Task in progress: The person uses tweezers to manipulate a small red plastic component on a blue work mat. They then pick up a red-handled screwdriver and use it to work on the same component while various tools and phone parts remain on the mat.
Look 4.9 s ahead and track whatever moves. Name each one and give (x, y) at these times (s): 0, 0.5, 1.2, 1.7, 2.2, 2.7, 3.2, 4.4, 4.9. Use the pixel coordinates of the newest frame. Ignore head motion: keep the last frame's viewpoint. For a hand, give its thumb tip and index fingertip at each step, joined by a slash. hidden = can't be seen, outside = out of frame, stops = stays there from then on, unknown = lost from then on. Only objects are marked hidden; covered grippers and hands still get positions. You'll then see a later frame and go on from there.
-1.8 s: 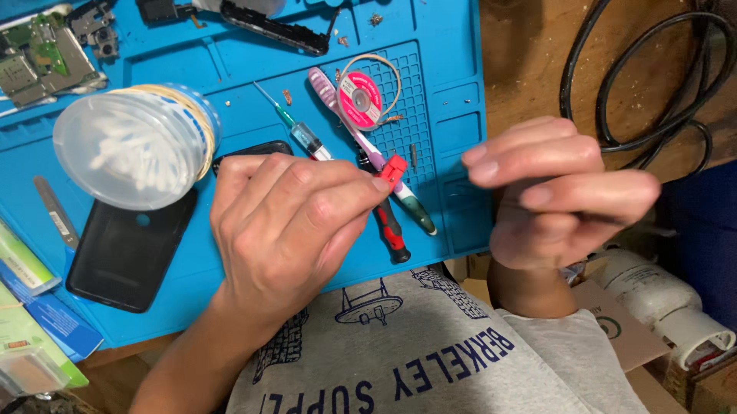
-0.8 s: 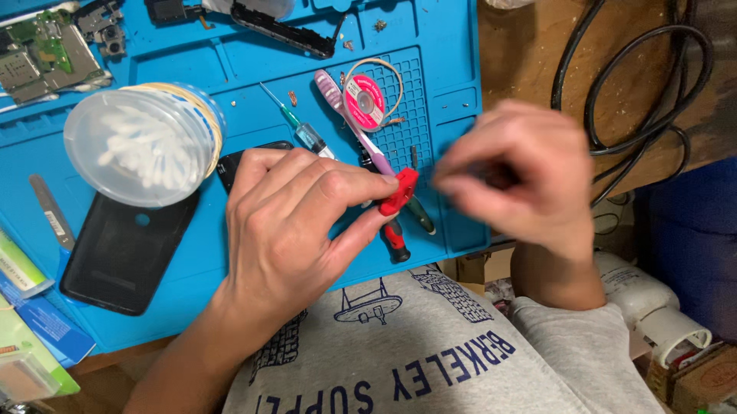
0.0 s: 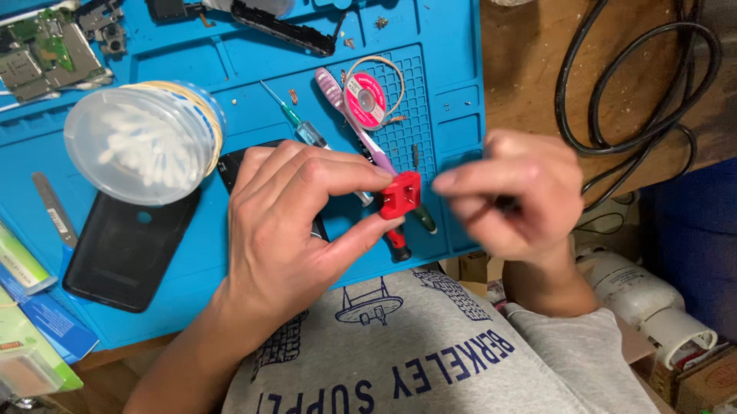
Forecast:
small red plastic magnetizer block: (401, 195) (400, 197) (400, 192) (387, 211) (390, 212) (384, 201) (381, 194) (387, 236) (384, 228)
black curved tweezers: (504, 204) (468, 232) (465, 223) (452, 236) (463, 232) (515, 114) hidden (456, 184) (459, 250)
left hand: (404, 207)/(385, 182) (404, 207)/(390, 181) (401, 200)/(395, 182) (393, 203)/(408, 185) (401, 207)/(412, 188) (383, 195)/(401, 172) (379, 186)/(375, 149) (399, 271)/(389, 196) (405, 264)/(380, 202)
right hand: (457, 189)/(444, 189) (424, 225)/(409, 201) (413, 221)/(429, 201) (427, 216)/(397, 203) (439, 215)/(415, 203) (477, 103)/(479, 106) (470, 175)/(468, 148) (415, 215)/(411, 206) (414, 258)/(398, 218)

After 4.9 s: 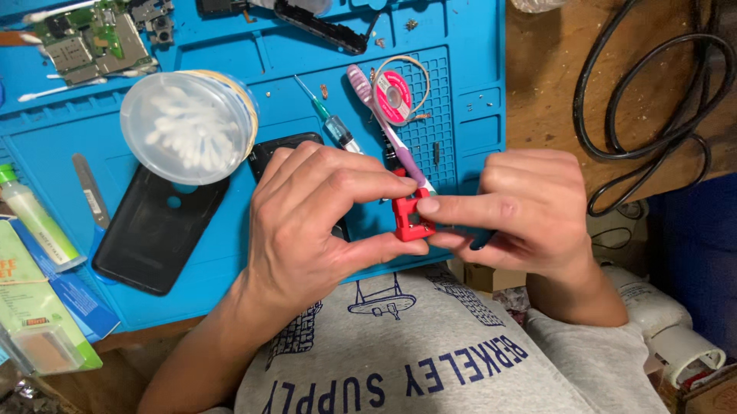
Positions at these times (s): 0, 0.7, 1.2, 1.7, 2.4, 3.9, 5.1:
small red plastic magnetizer block: (412, 215) (402, 206) (398, 202) (398, 196) (399, 184) (403, 204) (396, 185)
black curved tweezers: (483, 239) (475, 241) (469, 237) (484, 215) (530, 104) (472, 246) (560, 121)
left hand: (431, 250)/(409, 190) (427, 241)/(397, 183) (422, 242)/(391, 180) (421, 235)/(387, 173) (417, 206)/(397, 163) (420, 240)/(398, 182) (414, 213)/(389, 168)
right hand: (438, 246)/(424, 207) (439, 241)/(414, 214) (432, 234)/(419, 215) (446, 213)/(444, 202) (496, 97)/(496, 98) (430, 224)/(411, 201) (514, 103)/(519, 107)

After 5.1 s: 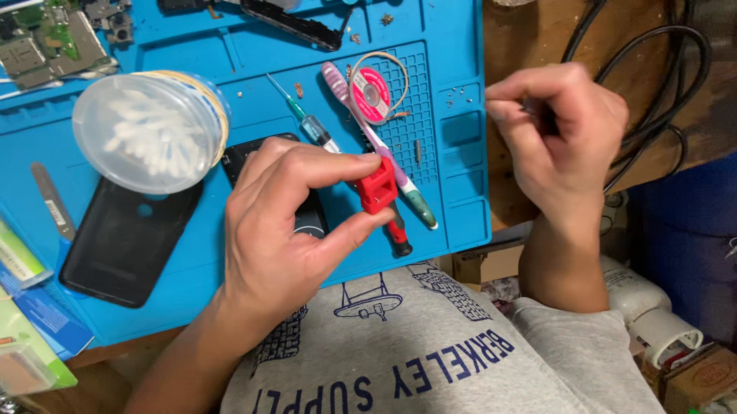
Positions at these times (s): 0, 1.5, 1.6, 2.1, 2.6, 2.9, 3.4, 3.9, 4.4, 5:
small red plastic magnetizer block: (377, 186) (392, 176) (384, 177) (401, 202) (408, 224) (401, 245) (381, 224) (383, 215) (386, 209) (373, 197)
black curved tweezers: (541, 115) (474, 171) (455, 176) (476, 232) (486, 245) (472, 233) (464, 252) (444, 250) (473, 238) (520, 110)
left hand: (396, 214)/(368, 169) (385, 182)/(394, 179) (380, 183)/(395, 178) (389, 210)/(362, 178) (392, 256)/(402, 196) (373, 250)/(405, 216) (380, 258)/(398, 222) (387, 243)/(387, 219) (382, 236)/(403, 210) (380, 221)/(399, 165)
right hand: (495, 98)/(501, 102) (417, 251)/(422, 146) (382, 245)/(400, 160) (418, 231)/(425, 211) (426, 252)/(449, 215) (415, 274)/(417, 203) (397, 268)/(407, 225) (406, 237)/(392, 213) (431, 240)/(422, 216) (483, 97)/(479, 95)

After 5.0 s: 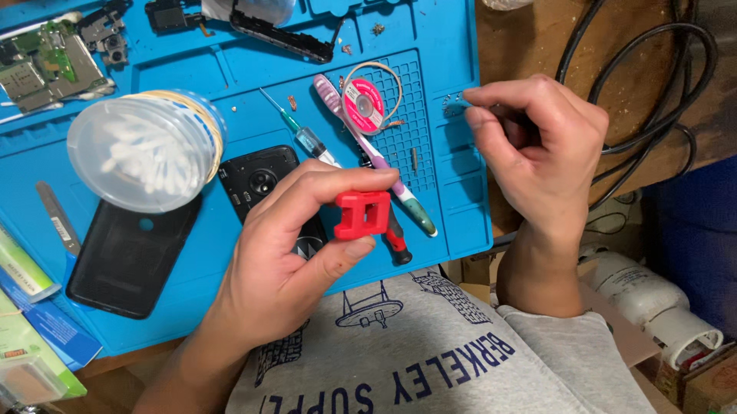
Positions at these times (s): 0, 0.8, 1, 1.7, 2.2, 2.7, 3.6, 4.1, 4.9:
small red plastic magnetizer block: (363, 214) (362, 210) (380, 223) (381, 214) (397, 227) (352, 196) (362, 184) (369, 191) (342, 181)
black curved tweezers: (515, 118) (479, 224) (474, 219) (458, 203) (486, 197) (523, 189) (492, 229) (481, 226) (555, 138)
left hand: (369, 239)/(388, 180) (364, 236)/(396, 183) (389, 229)/(388, 187) (391, 233)/(367, 195) (402, 255)/(391, 201) (319, 221)/(396, 198) (336, 212)/(396, 191) (343, 219)/(401, 202) (319, 211)/(379, 192)
right hand: (477, 106)/(473, 104) (422, 259)/(436, 201) (391, 287)/(405, 192) (409, 226)/(425, 189) (569, 200)/(476, 214) (564, 213)/(558, 182) (498, 250)/(527, 222) (474, 246)/(513, 223) (566, 146)/(604, 143)

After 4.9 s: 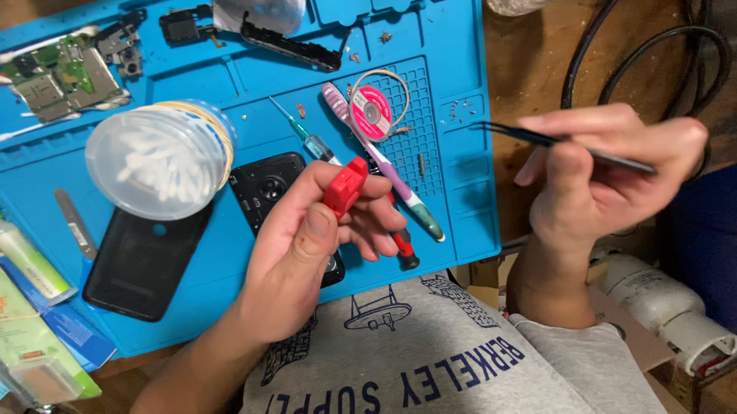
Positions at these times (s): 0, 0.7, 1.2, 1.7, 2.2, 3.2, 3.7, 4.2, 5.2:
small red plastic magnetizer block: (346, 187) (346, 191) (347, 198) (349, 199) (345, 195) (339, 245) (341, 230) (386, 222) (373, 207)
black curved tweezers: (558, 144) (544, 187) (522, 188) (557, 142) (547, 130) (577, 150) (511, 166) (476, 205) (434, 226)
left hand: (322, 219)/(382, 198) (325, 222)/(378, 201) (325, 228)/(379, 204) (329, 231)/(379, 206) (319, 226)/(374, 208) (319, 289)/(348, 213) (338, 270)/(336, 203) (395, 249)/(371, 204) (376, 219)/(351, 226)
right hand: (570, 153)/(609, 148) (533, 190)/(551, 191) (505, 189)/(539, 193) (554, 139)/(592, 147) (550, 122)/(585, 136) (604, 145)/(617, 151) (493, 174)/(501, 144) (446, 236)/(445, 192) (370, 240)/(385, 219)

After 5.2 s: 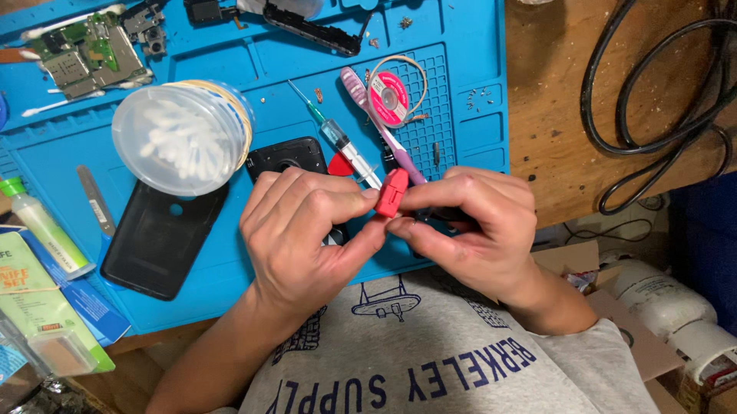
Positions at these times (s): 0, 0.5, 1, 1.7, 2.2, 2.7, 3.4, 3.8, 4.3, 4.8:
small red plastic magnetizer block: (391, 193) (394, 210) (419, 234) (396, 229) (376, 205) (379, 200) (372, 214) (393, 186) (413, 158) (442, 136)
black curved tweezers: (451, 214) (457, 210) (464, 211) (467, 237) (478, 226) (471, 210) (523, 212) (524, 198) (535, 177) (596, 149)
left hand: (395, 204)/(370, 211) (364, 237)/(375, 236) (382, 246)/(394, 233) (385, 252)/(390, 215) (353, 230)/(358, 206) (354, 225)/(363, 204) (429, 211)/(421, 203) (459, 183)/(455, 185) (481, 165)/(475, 167) (463, 91)/(471, 116)
right hand: (387, 226)/(402, 206) (411, 265)/(419, 212) (410, 270)/(430, 230) (400, 269)/(417, 233) (419, 236)/(424, 206) (418, 225)/(423, 211) (497, 217)/(500, 197) (503, 206)/(506, 183) (512, 182)/(519, 163) (589, 159)/(594, 140)

